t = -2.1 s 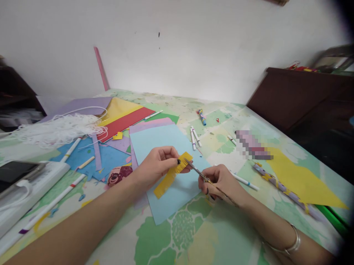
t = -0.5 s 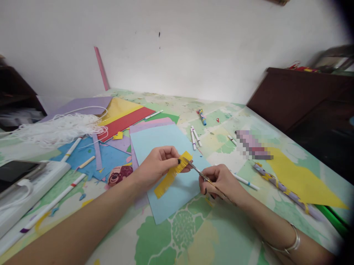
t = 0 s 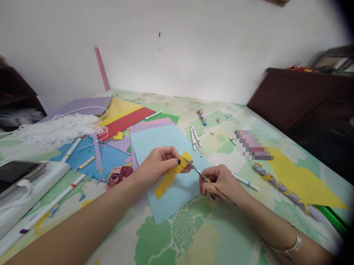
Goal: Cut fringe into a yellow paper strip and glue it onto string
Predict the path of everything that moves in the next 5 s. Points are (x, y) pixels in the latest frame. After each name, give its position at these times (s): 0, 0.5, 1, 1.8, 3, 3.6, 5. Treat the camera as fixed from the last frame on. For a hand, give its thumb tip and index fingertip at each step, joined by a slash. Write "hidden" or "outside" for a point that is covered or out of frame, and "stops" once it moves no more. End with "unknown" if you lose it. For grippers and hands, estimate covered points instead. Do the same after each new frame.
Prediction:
left hand: (187, 161)/(180, 163) (185, 160)/(178, 162) (183, 159)/(178, 160) (180, 158)/(179, 159) (186, 157)/(180, 161) stops

